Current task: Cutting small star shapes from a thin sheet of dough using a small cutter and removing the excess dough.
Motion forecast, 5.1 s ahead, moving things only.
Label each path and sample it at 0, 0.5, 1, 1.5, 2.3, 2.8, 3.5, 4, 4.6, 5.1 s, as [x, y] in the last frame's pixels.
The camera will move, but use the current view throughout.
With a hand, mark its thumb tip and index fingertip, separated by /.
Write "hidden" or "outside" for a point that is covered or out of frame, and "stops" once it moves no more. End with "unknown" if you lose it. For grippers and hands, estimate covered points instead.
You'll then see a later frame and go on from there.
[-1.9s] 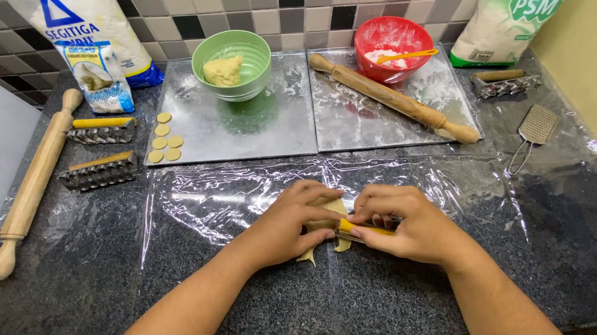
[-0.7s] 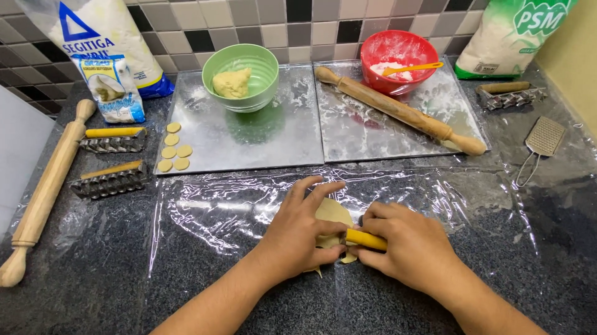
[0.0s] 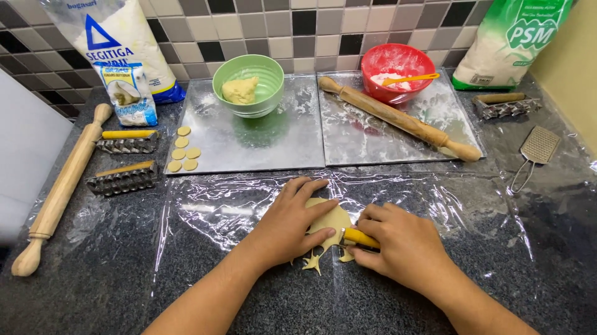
metal dough cutter with yellow handle: [368, 243] [407, 199] [414, 202] stops
small round dough disc: hidden [345, 237] [345, 237] [346, 239] [347, 240] [348, 217] [352, 209] [347, 207] [344, 211] [330, 208]
left hand: [332, 233]/[337, 200] [329, 222]/[332, 197] [327, 208]/[330, 202] [318, 207]/[322, 207] [321, 219]/[335, 200] [349, 246]/[343, 235] [343, 227]/[334, 236] [339, 216]/[343, 201] [332, 205]/[340, 209] [335, 211]/[335, 200]
right hand: [348, 250]/[359, 239] [387, 199]/[403, 191] [348, 216]/[337, 199] [346, 239]/[338, 227] [354, 248]/[344, 239] [343, 227]/[342, 217] [349, 210]/[351, 202] [351, 210]/[352, 201] [341, 215]/[340, 202] [335, 217]/[334, 206]

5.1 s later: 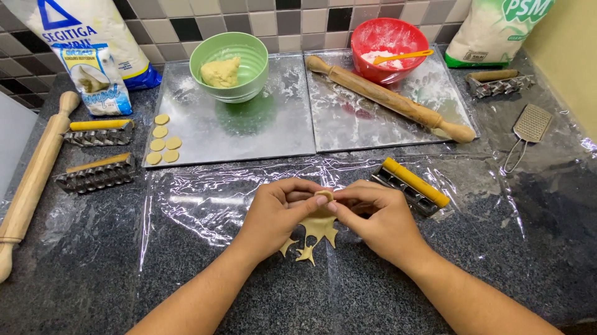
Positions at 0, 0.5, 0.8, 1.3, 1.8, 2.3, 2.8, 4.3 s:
small round dough disc: [324, 196] [317, 195] [316, 192] [315, 194] [316, 193] [311, 192] [313, 195] [320, 187]
left hand: [329, 200]/[328, 188] [322, 204]/[325, 186] [322, 196]/[321, 183] [315, 185]/[321, 180] [316, 187]/[320, 182] [317, 191]/[317, 184] [320, 192]/[321, 186] [317, 197]/[307, 167]
right hand: [329, 206]/[327, 195] [333, 218]/[323, 208] [332, 184]/[312, 171] [332, 217]/[309, 175] [329, 226]/[307, 174] [333, 218]/[316, 166] [325, 234]/[307, 176] [325, 193]/[324, 185]

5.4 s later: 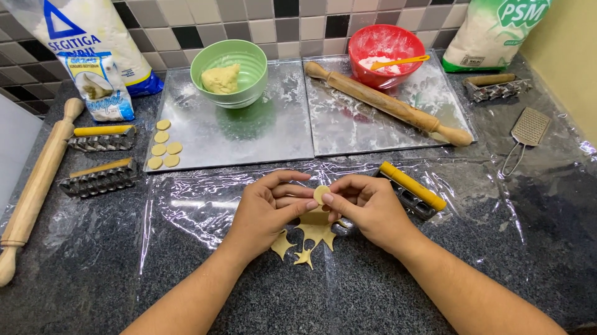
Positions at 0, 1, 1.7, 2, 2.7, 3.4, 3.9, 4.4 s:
small round dough disc: [322, 195] [319, 193] [318, 194] [311, 194] [176, 130] stops
left hand: [317, 207]/[311, 177] [317, 210]/[308, 179] [314, 207]/[305, 178] [309, 198]/[300, 174] [175, 129]/[169, 122] [172, 129]/[176, 123] [170, 127]/[174, 117] [318, 195]/[312, 185]
right hand: [325, 198]/[324, 194] [326, 198]/[323, 190] [327, 197]/[318, 181] [326, 197]/[318, 178] [327, 203]/[317, 195] [327, 200]/[319, 194] [327, 199]/[319, 194] [328, 201]/[325, 187]

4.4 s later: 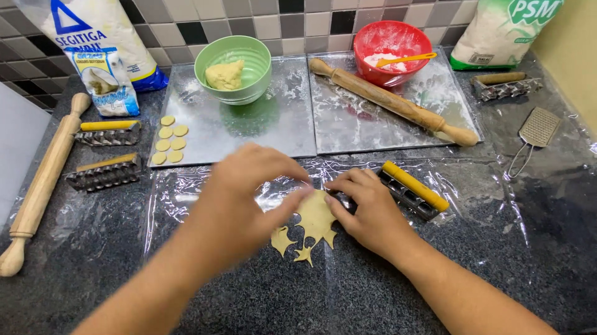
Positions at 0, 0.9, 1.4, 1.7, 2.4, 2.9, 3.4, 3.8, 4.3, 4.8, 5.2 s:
metal dough cutter with yellow handle: [410, 191] [410, 191] [410, 191] [402, 183] [360, 233] [353, 230] stops
left hand: [314, 194]/[309, 184] [306, 213]/[305, 210] [312, 213]/[315, 198] [321, 215]/[328, 199] [320, 235]/[334, 208] [318, 233]/[332, 214] [316, 232]/[332, 209] [318, 232]/[329, 210] [317, 238]/[321, 220] [317, 236]/[320, 221] [307, 209]/[321, 198]
right hand: [326, 199]/[324, 185] [328, 200]/[330, 177] [325, 223]/[327, 224] [375, 174]/[382, 173] [338, 226]/[332, 216] [337, 220]/[333, 214] [326, 222]/[326, 216] [330, 224]/[331, 225] [332, 223]/[336, 227] stops

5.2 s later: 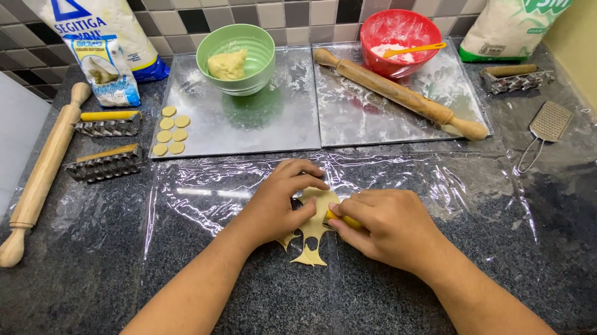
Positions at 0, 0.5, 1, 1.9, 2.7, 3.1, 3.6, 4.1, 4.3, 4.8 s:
metal dough cutter with yellow handle: [356, 223] [393, 171] [399, 184] stops
small round dough disc: hidden [332, 219] [332, 219] [327, 222] [337, 212] [344, 194] [359, 177] [335, 185] [328, 187] [328, 187]
left hand: [311, 203]/[326, 192] [312, 200]/[322, 188] [317, 193]/[319, 190] [318, 211]/[326, 162] [345, 251]/[334, 213] [343, 219]/[326, 225] [343, 214]/[330, 226] [329, 190]/[332, 178] [330, 188]/[329, 173] [327, 190]/[321, 166]
right hand: [337, 220]/[344, 219] [376, 171]/[382, 160] [334, 196]/[330, 183] [334, 229]/[318, 176] [331, 222]/[332, 214] [340, 199]/[343, 191] [355, 179]/[353, 168] [337, 189]/[339, 180] [333, 199]/[335, 190] [334, 195]/[334, 188]

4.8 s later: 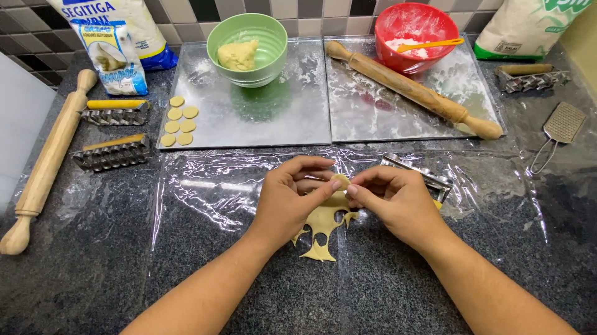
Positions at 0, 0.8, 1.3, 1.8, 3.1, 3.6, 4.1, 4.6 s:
small round dough disc: [340, 182] [340, 189] [341, 183] [346, 189] [334, 172] [333, 170] [329, 174] [315, 162]
left hand: [340, 185]/[334, 161] [337, 191]/[331, 157] [343, 189]/[336, 160] [345, 194]/[339, 160] [330, 178]/[319, 152] [329, 176]/[318, 150] [331, 179]/[322, 151] [317, 167]/[317, 154]
right hand: [347, 190]/[346, 184] [337, 223]/[328, 175] [348, 188]/[349, 183] [351, 185]/[349, 182] [338, 217]/[335, 160] [338, 221]/[364, 132] [367, 188]/[350, 169] [364, 213]/[361, 223]

